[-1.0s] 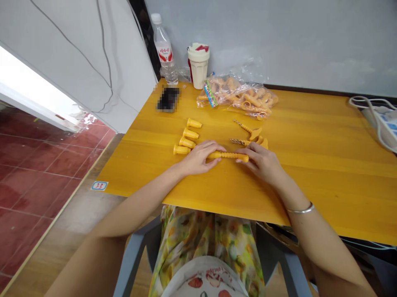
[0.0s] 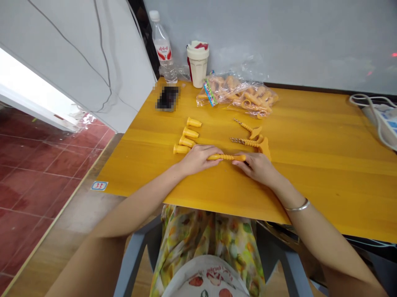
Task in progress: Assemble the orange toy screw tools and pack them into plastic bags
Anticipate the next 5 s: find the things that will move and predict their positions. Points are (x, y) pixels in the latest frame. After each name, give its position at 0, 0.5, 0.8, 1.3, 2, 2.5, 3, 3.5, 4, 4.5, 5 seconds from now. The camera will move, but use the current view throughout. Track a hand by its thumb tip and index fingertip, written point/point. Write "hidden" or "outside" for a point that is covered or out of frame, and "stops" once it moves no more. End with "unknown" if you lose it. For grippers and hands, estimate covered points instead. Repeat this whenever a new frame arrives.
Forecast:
orange T-handle corkscrew: (238, 158) (234, 154) (238, 162) (246, 163) (241, 158) (232, 174) (234, 178) stops
orange T-handle corkscrew: hidden hidden hidden hidden hidden (251, 145) (256, 144) (251, 142) (248, 141) (247, 144) (244, 153)
orange corkscrew sleeve: (215, 157) (213, 154) (217, 160) (224, 163) (218, 160) (216, 171) (213, 174) stops
orange corkscrew sleeve: (181, 149) (181, 149) (181, 149) (181, 149) (181, 149) (181, 149) (183, 150) (200, 146) (217, 143) (218, 145) (221, 150)
orange corkscrew sleeve: (190, 133) (190, 133) (190, 133) (190, 133) (190, 133) (190, 133) (190, 133) (204, 134) (201, 130) stops
left hand: (222, 159)/(223, 156) (222, 157)/(223, 153) (225, 162)/(225, 157) (228, 165)/(231, 157) (225, 161)/(225, 155) (225, 177)/(221, 168) (190, 152)/(189, 142) (202, 139)/(203, 131) (222, 148)/(223, 141) (225, 149)/(227, 143) (230, 155)/(231, 150)
right hand: (233, 162)/(232, 162) (240, 155)/(234, 145) (236, 153)/(237, 171) (239, 151)/(243, 172) (240, 160)/(240, 152) (257, 154)/(257, 154) (263, 145)/(262, 141) (255, 139)/(252, 135) (254, 144)/(248, 140) (251, 147)/(246, 143) (243, 148)/(237, 145)

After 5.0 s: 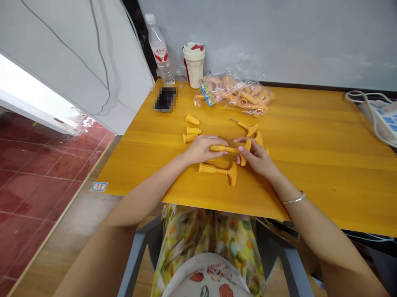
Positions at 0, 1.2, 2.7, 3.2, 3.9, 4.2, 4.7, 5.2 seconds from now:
orange T-handle corkscrew: (241, 151) (238, 149) (226, 162) stops
orange T-handle corkscrew: (254, 155) (254, 155) (245, 143) (235, 149) (237, 148) (237, 145) (239, 147) (226, 145)
orange corkscrew sleeve: (218, 148) (218, 147) (207, 161) stops
orange corkscrew sleeve: (189, 138) (189, 138) (208, 138) (215, 147) (216, 146) (213, 143) (217, 145) (209, 143)
left hand: (227, 153)/(228, 148) (227, 150)/(226, 144) (213, 143)/(211, 136) (225, 151)/(226, 146) (224, 148)/(226, 143) (222, 146)/(223, 141) (225, 147)/(226, 141) (216, 147)/(215, 141)
right hand: (239, 146)/(234, 143) (241, 142)/(239, 162) (246, 147)/(244, 143) (232, 151)/(225, 145) (241, 141)/(230, 149) (240, 146)/(236, 136) (241, 138)/(237, 158) (262, 129)/(257, 134)

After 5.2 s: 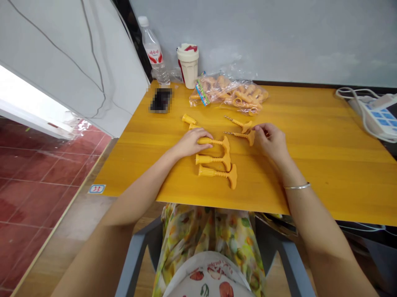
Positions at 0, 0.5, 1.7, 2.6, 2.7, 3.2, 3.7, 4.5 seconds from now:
orange T-handle corkscrew: (221, 143) (222, 145) (223, 154) stops
orange T-handle corkscrew: (246, 136) (244, 135) (239, 134) (231, 142) (232, 143) (231, 142) (231, 143) (217, 143)
orange corkscrew sleeve: (204, 141) (204, 145) (203, 150) stops
orange corkscrew sleeve: (195, 127) (195, 127) (201, 129) (208, 139) (209, 141) (211, 141) (212, 140) (199, 142)
left hand: (212, 145)/(212, 140) (212, 150)/(214, 144) (206, 134)/(203, 126) (217, 145)/(218, 139) (218, 145)/(220, 140) (218, 144)/(219, 138) (218, 142)/(219, 137) (191, 126)/(198, 115)
right hand: (256, 127)/(252, 131) (247, 138)/(247, 133) (241, 136)/(243, 132) (235, 147)/(230, 142) (232, 145)/(230, 153) (232, 145)/(231, 136) (236, 135)/(233, 154) (245, 131)/(239, 125)

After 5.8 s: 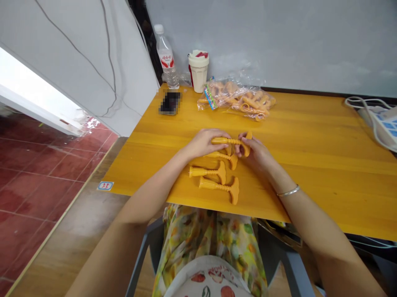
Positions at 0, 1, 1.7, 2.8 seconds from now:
orange T-handle corkscrew: (230, 159) (230, 159) (230, 159) (226, 147)
orange T-handle corkscrew: (228, 149) (228, 149) (228, 149) (225, 136)
orange T-handle corkscrew: (241, 144) (238, 138) (225, 124) (229, 125)
orange corkscrew sleeve: (212, 154) (212, 154) (212, 154) (216, 143)
orange corkscrew sleeve: (205, 145) (205, 145) (205, 145) (214, 134)
orange corkscrew sleeve: (220, 140) (217, 136) (210, 125) (216, 125)
left hand: (228, 146)/(231, 141) (225, 139)/(226, 135) (220, 129)/(215, 125) (225, 148)/(215, 115)
right hand: (241, 139)/(239, 140) (241, 139)/(239, 132) (245, 132)/(240, 141) (221, 146)/(220, 133)

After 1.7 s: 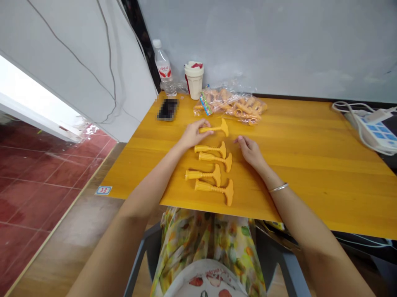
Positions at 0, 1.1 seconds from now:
orange T-handle corkscrew: (225, 161) (221, 149)
orange T-handle corkscrew: (218, 149) (218, 139)
orange corkscrew sleeve: (205, 157) (210, 146)
orange corkscrew sleeve: (201, 148) (210, 138)
left hand: (214, 132)/(210, 129) (220, 151)/(210, 120)
right hand: (238, 136)/(234, 144) (216, 150)/(215, 136)

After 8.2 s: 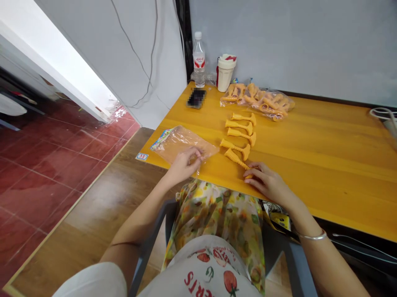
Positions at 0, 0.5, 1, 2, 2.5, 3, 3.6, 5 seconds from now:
orange T-handle corkscrew: (246, 168) (228, 175) (217, 171) (196, 163) hidden hidden hidden hidden
orange T-handle corkscrew: (242, 150) (242, 150) (242, 150) (263, 174) (217, 164) hidden hidden (215, 164)
orange T-handle corkscrew: (248, 138) (248, 138) (248, 138) (248, 138) (248, 138) (248, 138) (247, 139) (255, 146)
orange corkscrew sleeve: (231, 155) (216, 165) (204, 163) (182, 160) (182, 160) (190, 166) hidden hidden
orange corkscrew sleeve: (226, 144) (226, 144) (226, 144) (248, 155) (205, 156) (194, 154) hidden hidden
orange corkscrew sleeve: (233, 132) (233, 132) (233, 132) (233, 132) (233, 132) (233, 132) (233, 133) (245, 140)
clear plastic bag with colorful header: (185, 148) (195, 153) (196, 158) (195, 157) (202, 161) (211, 165) stops
left hand: (200, 159)/(200, 161) (219, 157)/(216, 162) (233, 162)/(232, 166) (221, 156)/(220, 159) (233, 169)/(232, 174) (230, 166)/(230, 156) (226, 161)/(222, 144) (243, 143)/(249, 132)
right hand: (247, 179)/(245, 177) (226, 186)/(225, 183) unknown

